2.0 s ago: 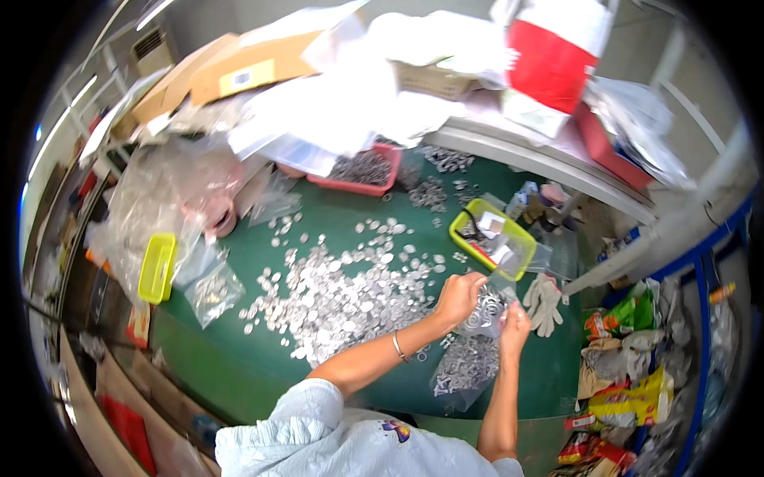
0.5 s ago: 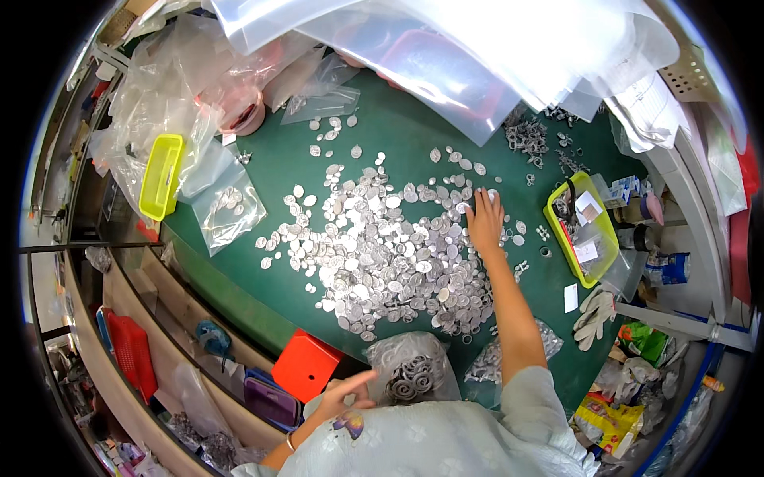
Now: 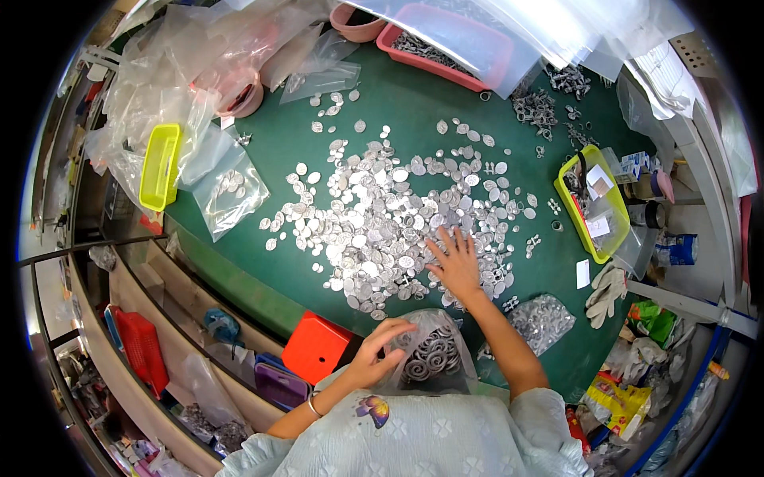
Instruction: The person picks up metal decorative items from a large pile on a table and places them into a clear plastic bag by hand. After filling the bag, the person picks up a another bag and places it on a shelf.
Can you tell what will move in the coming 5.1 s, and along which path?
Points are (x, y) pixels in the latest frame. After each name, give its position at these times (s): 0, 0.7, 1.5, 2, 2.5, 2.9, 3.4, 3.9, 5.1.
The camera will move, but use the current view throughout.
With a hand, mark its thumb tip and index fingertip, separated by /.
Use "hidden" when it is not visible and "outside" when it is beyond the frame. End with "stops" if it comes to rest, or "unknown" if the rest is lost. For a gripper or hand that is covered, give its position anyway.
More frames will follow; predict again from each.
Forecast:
left hand: (402, 352)/(413, 328) (406, 360)/(415, 335) (401, 355)/(411, 334) (394, 359)/(404, 338) (386, 358)/(400, 337) (390, 374)/(384, 325) (396, 367)/(398, 341) (394, 362)/(400, 346) (385, 286)/(381, 263)
right hand: (428, 267)/(431, 240) (401, 269)/(397, 241) (460, 280)/(481, 259) (509, 276)/(518, 262) (474, 307)/(487, 301) (476, 314)/(493, 301) (476, 311)/(491, 301) (483, 269)/(502, 262) (448, 358)/(449, 341)

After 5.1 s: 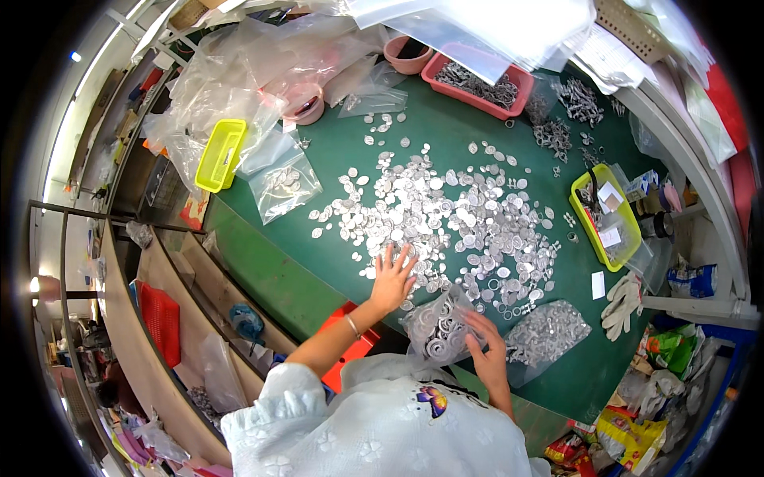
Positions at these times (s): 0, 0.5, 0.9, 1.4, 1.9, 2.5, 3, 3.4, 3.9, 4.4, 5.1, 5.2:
handful of metal ring ornaments: hidden hidden hidden hidden (431, 249) (431, 243) (403, 309) (420, 227) (362, 222) (418, 215) (411, 215) (415, 224)
left hand: (416, 279)/(415, 258) (388, 216)/(384, 196) (425, 280)/(427, 257) (424, 270)/(434, 252) (430, 256)/(430, 241) (429, 249)/(430, 239) (405, 302)/(405, 302) (415, 228)/(416, 226) (366, 217)/(367, 214) (418, 239)/(424, 226) (409, 228)/(413, 213) (411, 233)/(415, 221)

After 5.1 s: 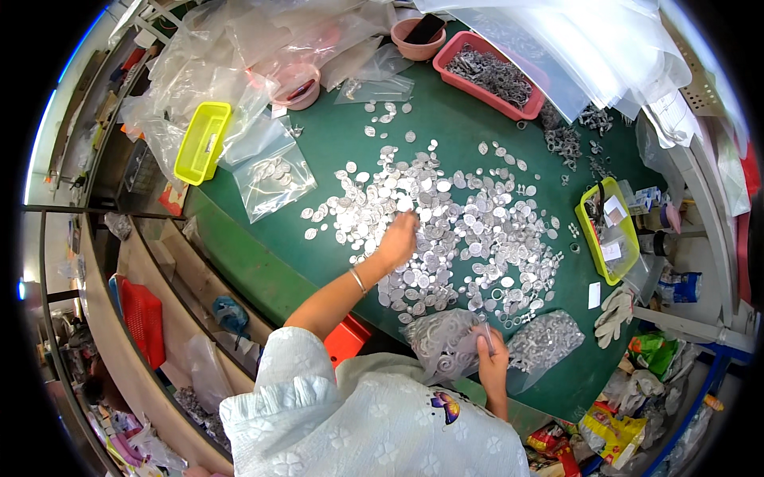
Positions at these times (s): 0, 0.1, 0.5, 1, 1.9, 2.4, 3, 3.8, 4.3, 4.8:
clear plastic bag of metal ring ornaments: (446, 345) (446, 344) (446, 345) (446, 344) (445, 344) (445, 344) (445, 343) (448, 343) (464, 354) (463, 352)
handful of metal ring ornaments: (413, 218) (416, 228) (408, 214) (404, 186) (424, 197) (402, 196) (404, 192) (410, 226) (458, 352) hidden
left hand: (410, 231)/(414, 216) (412, 237)/(417, 225) (402, 216)/(408, 217) (408, 190)/(398, 183) (425, 206)/(425, 187) (414, 200)/(402, 194) (413, 196)/(404, 196) (411, 219)/(420, 219) (472, 364)/(472, 354) (444, 351)/(438, 314)
right hand: (480, 340)/(477, 333) (480, 340)/(477, 332) (481, 338)/(476, 331) (479, 340)/(477, 332) (479, 338)/(477, 330) (480, 338)/(477, 330) (480, 338)/(476, 329) (482, 335)/(479, 327) (500, 348)/(486, 339) (468, 376)/(501, 334)

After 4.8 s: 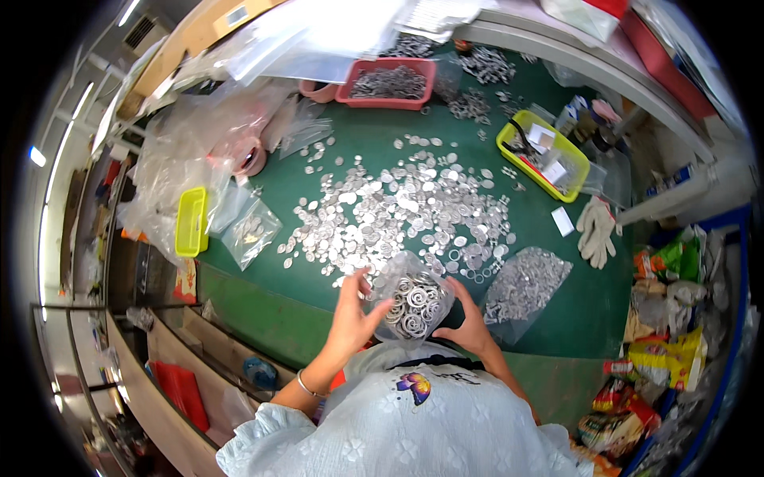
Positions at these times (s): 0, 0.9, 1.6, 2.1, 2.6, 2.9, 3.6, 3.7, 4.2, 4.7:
clear plastic bag of metal ring ornaments: (413, 303) (403, 301) (407, 310) (416, 284) (414, 286) (419, 284) (410, 301) (411, 302) (409, 288) (374, 299)
left hand: (390, 303)/(370, 271) (448, 301)/(436, 269) (413, 352)/(392, 333) (392, 422)/(385, 416) (383, 457)/(380, 451) (378, 455)/(375, 449) (353, 404)/(352, 398) (349, 397)/(348, 391) (319, 375)/(321, 369) (279, 339)/(278, 331)
right hand: (434, 328)/(452, 280) (429, 284)/(427, 284) (415, 267)/(417, 258) (417, 258)/(423, 245) (411, 260)/(419, 248) (416, 258)/(423, 249) (426, 267)/(425, 268) (425, 266)/(420, 272) (426, 239)/(421, 243) (371, 259)/(375, 274)

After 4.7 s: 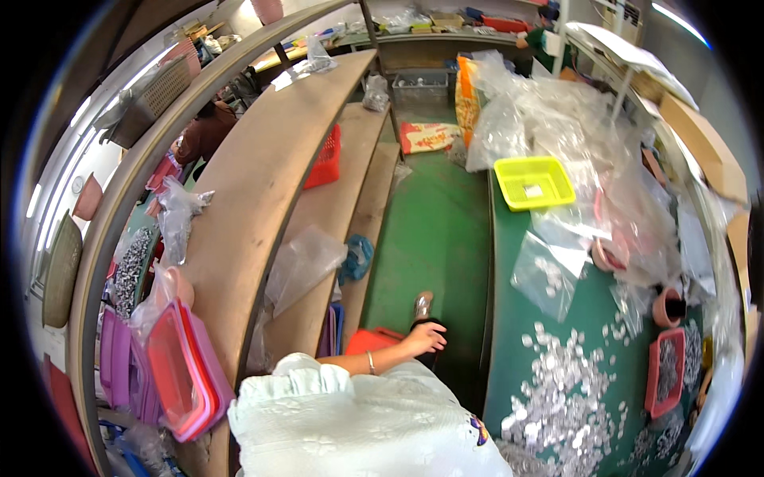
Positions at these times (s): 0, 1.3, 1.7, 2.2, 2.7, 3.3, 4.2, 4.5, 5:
clear plastic bag of metal ring ornaments: (521, 461) (261, 148) (215, 192) (203, 198) (211, 195) (206, 205) (223, 210) (212, 213) (212, 213)
left hand: (440, 337)/(446, 330) (259, 163)/(260, 170) (210, 195)/(210, 203) (223, 188)/(199, 224) (217, 199)/(203, 217) (206, 219)/(199, 231) (204, 239)/(204, 245) (211, 242)/(211, 251) (288, 273)/(283, 292)
right hand: (558, 458)/(543, 459) (244, 96)/(255, 103) (186, 146)/(195, 149) (183, 160)/(183, 176) (218, 177)/(213, 189) unknown

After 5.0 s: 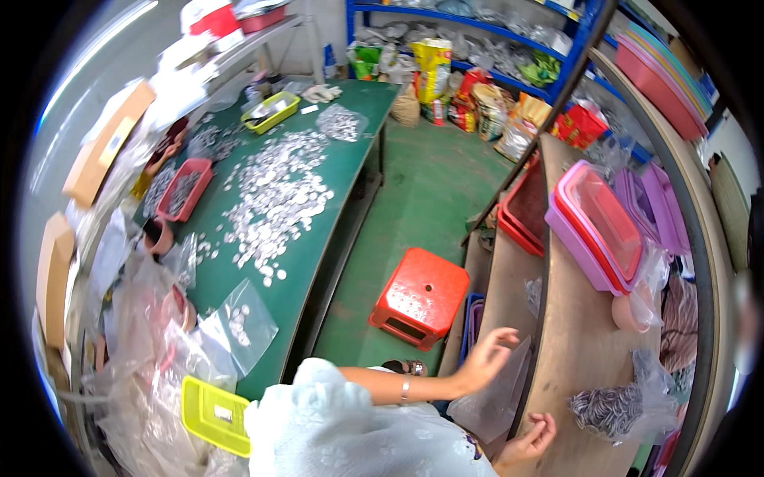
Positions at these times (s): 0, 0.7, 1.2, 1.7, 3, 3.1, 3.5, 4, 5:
clear plastic bag of small metal pieces: (341, 123) (341, 123) (341, 123) (341, 123) (340, 89) (341, 84) (326, 103) (277, 171) (314, 403)
left hand: (508, 352)/(512, 331) (333, 306)/(336, 299) (312, 271)/(309, 264) (335, 196)/(326, 196) (330, 80)/(341, 92) (334, 81)/(344, 94) (325, 105)/(337, 121) (283, 174)/(307, 184) (345, 419)/(362, 382)
right hand: (540, 426)/(544, 416) (392, 314)/(387, 311) (368, 254)/(368, 258) (374, 166)/(381, 161) (354, 64)/(365, 72) (357, 63)/(369, 71) (339, 78)/(356, 87) (275, 129)/(299, 132) (276, 385)/(279, 385)

